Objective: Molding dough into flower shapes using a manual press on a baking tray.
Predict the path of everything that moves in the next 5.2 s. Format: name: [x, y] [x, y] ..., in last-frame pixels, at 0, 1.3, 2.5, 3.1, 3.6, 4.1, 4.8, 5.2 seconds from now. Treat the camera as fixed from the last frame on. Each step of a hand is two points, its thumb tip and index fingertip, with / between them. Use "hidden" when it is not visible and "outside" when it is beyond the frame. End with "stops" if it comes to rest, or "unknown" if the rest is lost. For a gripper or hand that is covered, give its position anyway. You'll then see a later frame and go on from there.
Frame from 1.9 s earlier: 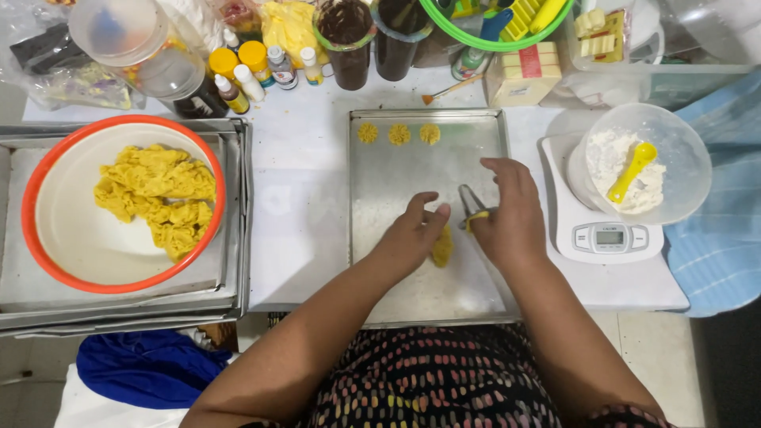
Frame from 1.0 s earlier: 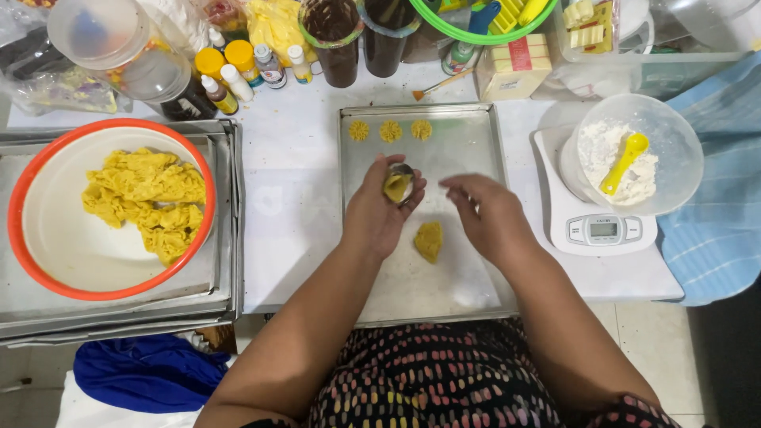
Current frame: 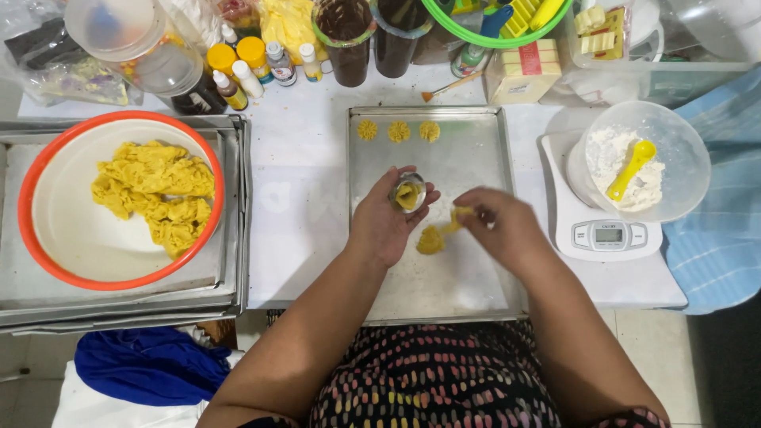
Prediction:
metal cone cookie press: [408, 193] [422, 191] [429, 201] [434, 201] [431, 206] [438, 211] [443, 210] [445, 210]
left hand: [391, 171]/[411, 170] [401, 173]/[428, 175] [415, 182]/[440, 185] [414, 182]/[444, 188] [413, 189]/[439, 195] [423, 190]/[447, 209] [430, 184]/[461, 194] [434, 187]/[465, 200]
right hand: [461, 218]/[455, 198] [475, 214]/[443, 193] [423, 223]/[428, 207] [439, 207]/[433, 202] [439, 223]/[424, 209] [443, 218]/[435, 217] [455, 219]/[452, 198] [451, 212]/[448, 203]

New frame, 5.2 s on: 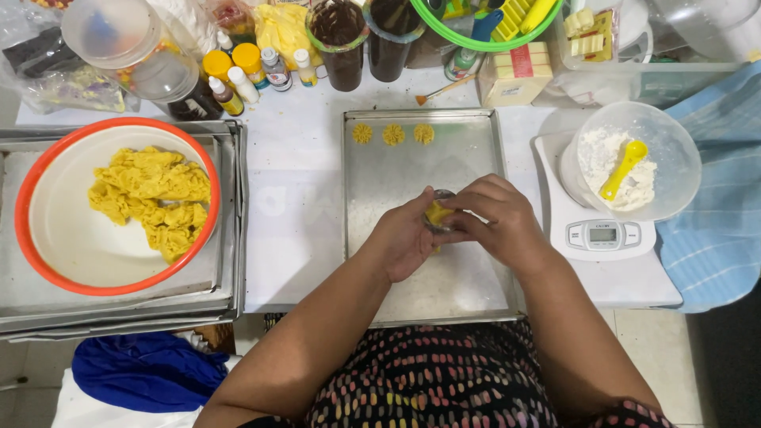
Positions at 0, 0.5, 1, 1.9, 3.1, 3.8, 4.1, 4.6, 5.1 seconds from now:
metal cone cookie press: [440, 210] [432, 204] [453, 171] [458, 115] stops
left hand: [429, 188]/[460, 200] [416, 185]/[450, 195] [441, 149]/[449, 151] [446, 106]/[450, 106] [444, 100]/[449, 105] [441, 101]/[448, 103] [441, 102]/[449, 104] [440, 107]/[446, 107] [430, 100]/[440, 98]
right hand: [446, 212]/[443, 203] [435, 218]/[426, 210] [455, 173]/[461, 146] [455, 115]/[470, 106] [466, 109]/[466, 122] [463, 108]/[461, 116] [461, 107]/[463, 119] [460, 110]/[462, 124] [473, 120]/[470, 120]

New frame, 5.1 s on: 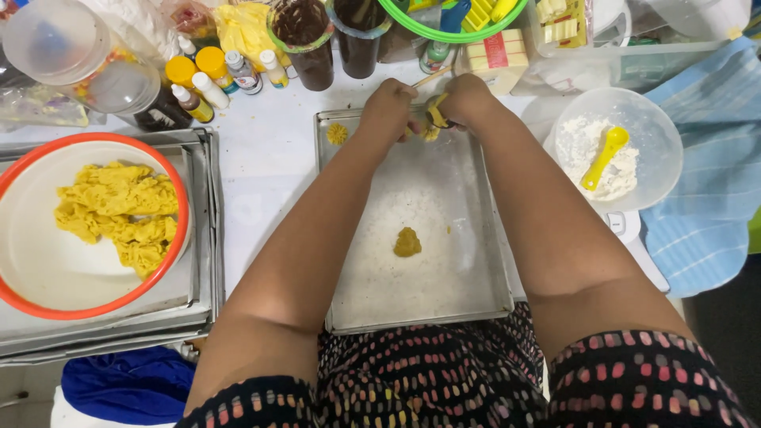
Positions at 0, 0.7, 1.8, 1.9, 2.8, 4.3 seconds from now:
metal cone cookie press: [436, 113] [413, 233] [358, 200] [357, 200] [397, 215] [393, 218]
left hand: [401, 99]/[413, 96] [400, 203]/[416, 194] [332, 177]/[360, 184] [332, 177]/[362, 185] [380, 191]/[400, 201] [376, 191]/[394, 210]
right hand: [451, 115]/[448, 115] [418, 238]/[409, 185] [403, 254]/[400, 245] [414, 253]/[407, 248] [411, 223]/[397, 218] [400, 236]/[392, 217]

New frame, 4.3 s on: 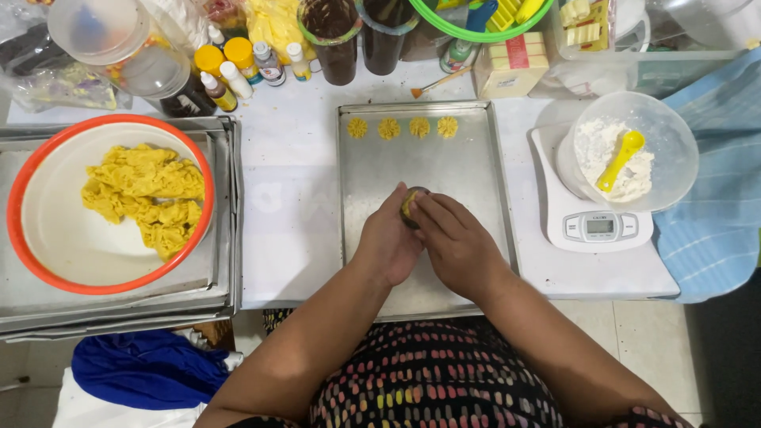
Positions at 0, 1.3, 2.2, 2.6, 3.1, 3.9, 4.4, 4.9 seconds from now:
metal cone cookie press: [415, 207] [487, 103] [484, 107] stops
left hand: [399, 180]/[416, 199] [487, 93]/[482, 98] [475, 106]/[479, 100] [477, 104]/[476, 108] [474, 107]/[475, 102] [469, 103]/[472, 98] [470, 103]/[472, 96] [468, 93]/[475, 103]
right hand: [421, 224]/[415, 205] [487, 106]/[496, 94] [488, 115]/[497, 115] [496, 112]/[495, 115] [490, 105]/[492, 109] [485, 100]/[486, 106] [487, 102]/[486, 106] [493, 112]/[489, 110]

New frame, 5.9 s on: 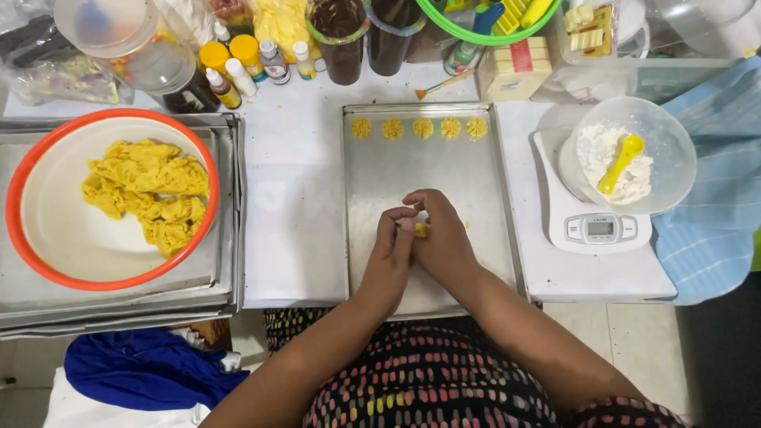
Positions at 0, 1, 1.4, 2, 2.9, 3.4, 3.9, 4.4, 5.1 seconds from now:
metal cone cookie press: [420, 224] [344, 202] [344, 204] [398, 207] [392, 199] [392, 192] [391, 196] [398, 205] [399, 212]
small lump of yellow dough: [423, 238] [423, 238] [418, 246] [399, 203] hidden hidden hidden hidden hidden
left hand: [404, 220]/[414, 215] [319, 182]/[337, 179] [316, 186]/[339, 183] [377, 188]/[398, 190] [369, 179]/[399, 184] [377, 182]/[404, 187] [375, 184]/[401, 188] [377, 180]/[409, 194] [382, 186]/[404, 198]
right hand: [406, 232]/[408, 202] [465, 227]/[458, 224] [418, 252]/[412, 240] [403, 216]/[399, 208] [401, 215]/[394, 190] [402, 220]/[382, 203] [395, 224]/[384, 204] [411, 212]/[415, 199] [393, 213]/[400, 188]

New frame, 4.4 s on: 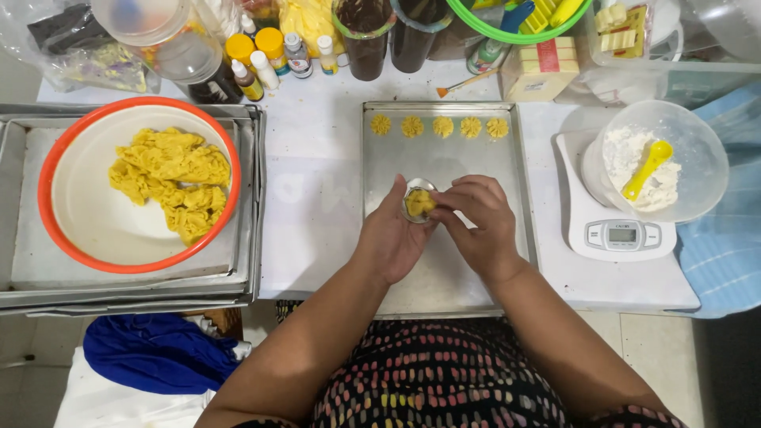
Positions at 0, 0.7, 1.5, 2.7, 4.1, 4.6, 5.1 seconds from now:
metal cone cookie press: [419, 201] [418, 209] [405, 150] [384, 135] stops
left hand: [398, 176]/[430, 190] [403, 182]/[424, 194] [393, 134]/[407, 124] [385, 129]/[378, 127] [373, 129]/[373, 129] [369, 129]/[372, 129] [362, 135]/[375, 129]
right hand: [431, 208]/[436, 195] [412, 210]/[420, 185] [403, 145]/[414, 129] [390, 141]/[394, 133] [394, 128]/[391, 130] [380, 127]/[389, 129] [379, 130]/[388, 131]

